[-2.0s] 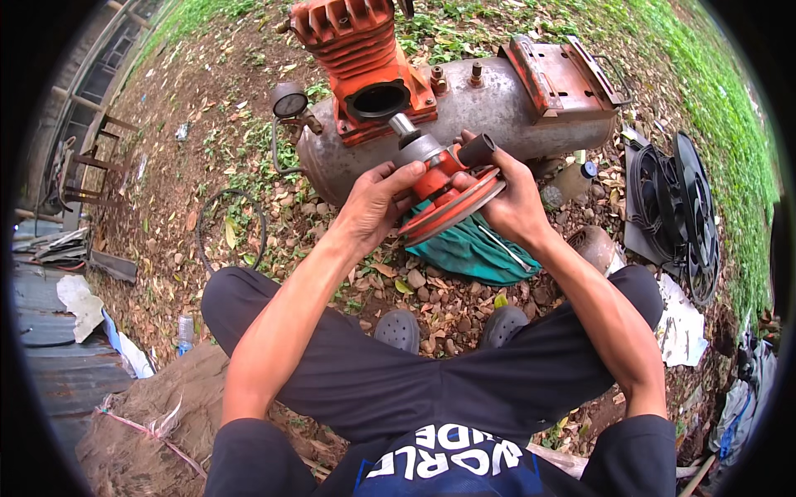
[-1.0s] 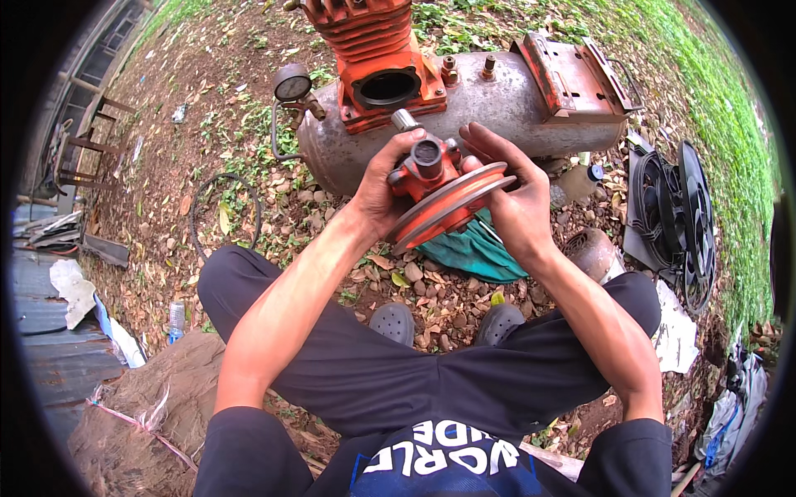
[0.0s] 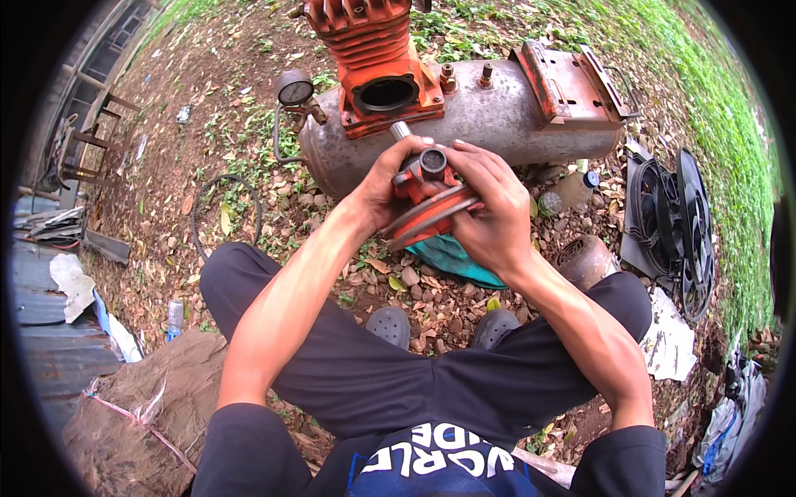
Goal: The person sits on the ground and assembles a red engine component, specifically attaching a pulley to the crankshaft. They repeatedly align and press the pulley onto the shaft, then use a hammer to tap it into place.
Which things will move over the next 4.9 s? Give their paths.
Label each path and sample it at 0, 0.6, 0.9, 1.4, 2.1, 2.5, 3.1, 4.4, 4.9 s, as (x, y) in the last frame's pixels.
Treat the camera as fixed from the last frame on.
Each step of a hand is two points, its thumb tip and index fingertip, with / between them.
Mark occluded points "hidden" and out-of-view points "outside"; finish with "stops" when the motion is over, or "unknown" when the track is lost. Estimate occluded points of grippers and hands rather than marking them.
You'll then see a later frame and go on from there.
red pulley with crankshaft assembly: (430, 201) (411, 158) (414, 144) (406, 131) (402, 119) (405, 122) (413, 159) (458, 232) (462, 232)
left hand: (422, 136)/(438, 160) (358, 137)/(363, 133) (429, 163)/(384, 140) (411, 138)/(385, 142) (406, 120)/(378, 125) (407, 124)/(377, 126) (422, 160)/(392, 160) (419, 95)/(398, 84) (421, 91)/(399, 82)
right hand: (442, 187)/(445, 148) (425, 135)/(432, 105) (436, 125)/(441, 93) (417, 108)/(427, 83) (423, 102)/(429, 72) (417, 106)/(428, 75) (440, 151)/(442, 112) (474, 204)/(477, 191) (480, 205)/(484, 191)

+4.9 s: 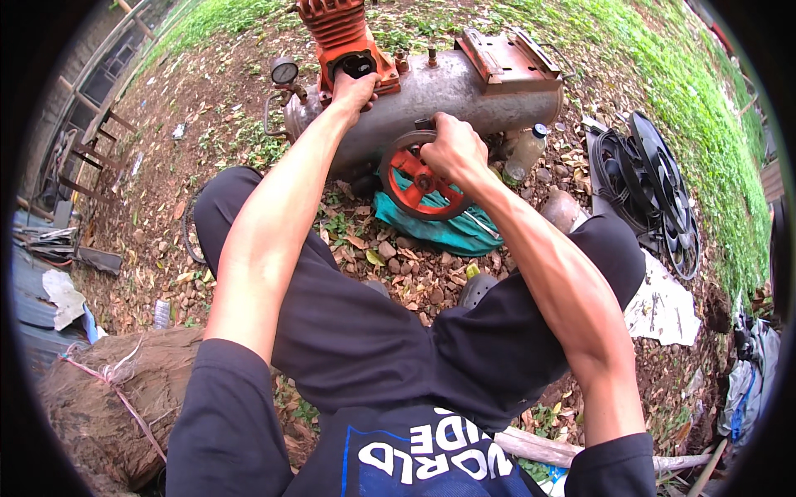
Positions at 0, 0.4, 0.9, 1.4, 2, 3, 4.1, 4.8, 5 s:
red pulley with crankshaft assembly: (423, 175) (411, 153) (387, 111) (375, 112) (375, 98) (375, 98) (375, 124) (363, 111) (360, 108)
left hand: (381, 75)/(365, 73) (377, 76)/(368, 73) (366, 83)/(370, 80) (362, 84)/(373, 77) (354, 48)/(379, 70) (374, 112)/(348, 105) (373, 147)/(345, 131) (359, 122)/(334, 116) (355, 120)/(330, 115)
right hand: (434, 146)/(437, 139) (428, 135)/(417, 103) (419, 101)/(392, 67) (398, 96)/(374, 67) (393, 79)/(370, 52) (399, 87)/(377, 57) (401, 140)/(405, 122) (386, 121)/(386, 98) (382, 118)/(382, 94)

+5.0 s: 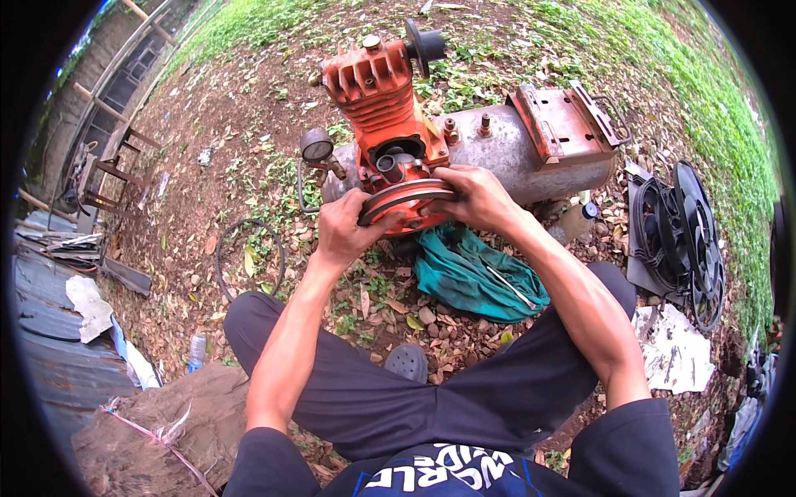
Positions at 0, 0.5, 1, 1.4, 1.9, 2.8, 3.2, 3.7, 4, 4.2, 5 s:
red pulley with crankshaft assembly: (405, 199) (399, 195) (397, 193) (400, 192) (402, 188) (413, 188) (407, 191) (420, 190) (425, 192) (417, 197) (427, 186)
left hand: (401, 215)/(372, 207) (393, 209)/(367, 201) (388, 202)/(364, 194) (387, 201)/(365, 191) (388, 193)/(369, 183) (407, 195)/(381, 185) (401, 196)/(372, 184) (415, 200)/(393, 190) (431, 205)/(405, 197) (359, 113)/(345, 124) (335, 70)/(377, 57)
right hand: (429, 211)/(429, 179) (427, 206)/(419, 170) (419, 206)/(417, 167) (420, 203)/(419, 166) (421, 198)/(427, 167) (386, 221)/(463, 185) (374, 222)/(426, 193) (398, 201)/(422, 175) (407, 190)/(425, 175) (394, 189)/(427, 176) (397, 181)/(431, 164)

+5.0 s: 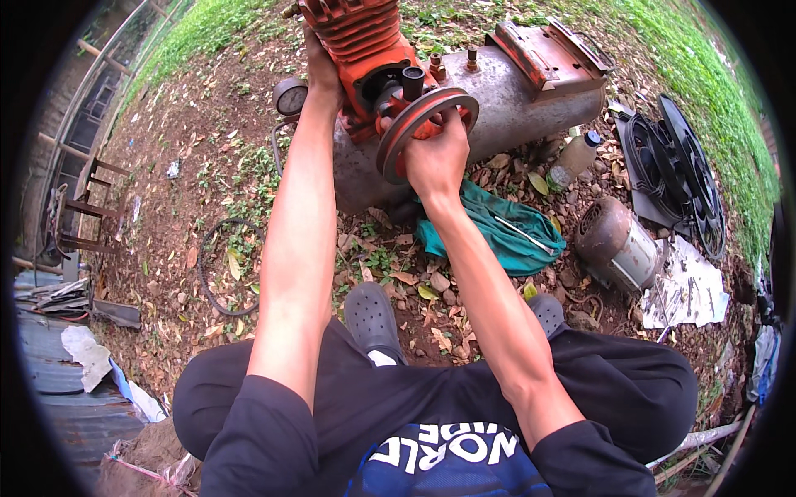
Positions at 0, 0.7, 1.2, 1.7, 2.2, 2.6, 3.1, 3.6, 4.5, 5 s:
red pulley with crankshaft assembly: (423, 127) (412, 124) (415, 122) (401, 126) (404, 128) (378, 131) (404, 129) (407, 126) (431, 132) (487, 158)
left hand: (305, 22)/(348, 8) (317, 27)/(349, 17) (321, 25)/(339, 29) (313, 35)/(339, 28) (310, 35)/(341, 25) (315, 33)/(343, 25) (311, 39)/(336, 30) (319, 37)/(345, 27) (317, 33)/(353, 20) (375, 98)/(384, 95)
right hand: (389, 125)/(424, 104) (390, 129)/(418, 99) (397, 141)/(412, 96) (389, 139)/(402, 104) (390, 137)/(405, 103) (392, 135)/(405, 103) (386, 142)/(394, 102) (391, 137)/(402, 101) (432, 108)/(437, 109) (499, 136)/(499, 130)

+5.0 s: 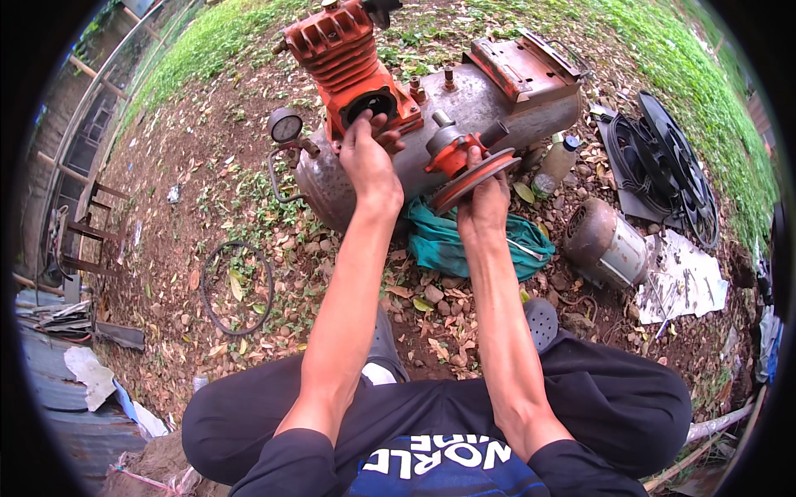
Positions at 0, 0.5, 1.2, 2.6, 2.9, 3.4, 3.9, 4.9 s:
red pulley with crankshaft assembly: (466, 169) (507, 188) (488, 190) (450, 185) (446, 187) (442, 186) (458, 187) (465, 188)
left hand: (360, 120)/(368, 117) (378, 113)/(371, 104) (379, 116)/(377, 110) (356, 106)/(317, 88) (350, 108)/(317, 85) (351, 112)/(316, 88) (364, 123)/(335, 116) (395, 124)/(363, 111)
right hand: (475, 148)/(476, 142) (517, 169)/(519, 160) (498, 167)/(500, 158) (453, 164)/(456, 159) (447, 162)/(450, 155) (445, 162)/(444, 153) (464, 163)/(462, 153) (471, 166)/(469, 159)

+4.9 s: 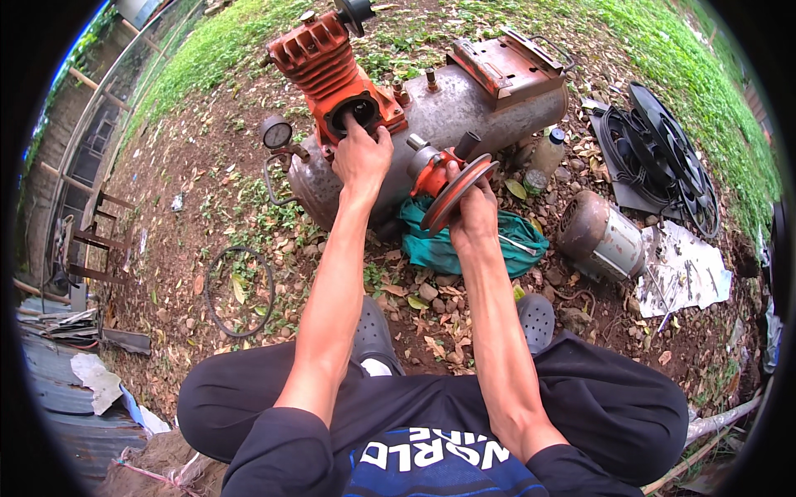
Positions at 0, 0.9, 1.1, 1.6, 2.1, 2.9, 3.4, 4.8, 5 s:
red pulley with crankshaft assembly: (450, 184) (449, 186) (451, 186) (452, 186) (455, 185) (478, 201) (496, 216) (461, 192) (443, 175)
green cloth: (450, 245) (450, 245) (450, 245) (450, 245) (450, 245) (465, 247) (456, 248) (430, 238) (430, 238)
left hand: (383, 126)/(352, 115) (377, 135)/(352, 117) (380, 137)/(354, 113) (368, 130)/(369, 124) (364, 124)/(381, 123) (437, 239)/(420, 223) (434, 214)/(422, 228) (364, 147)/(361, 161) (269, 84)/(280, 95)
right hand: (454, 162)/(453, 156) (452, 165)/(451, 160) (454, 164)/(453, 159) (459, 163)/(457, 157) (460, 165)/(458, 156) (498, 181)/(484, 172) (525, 195)/(505, 183) (475, 168)/(459, 165) (439, 155)/(438, 144)

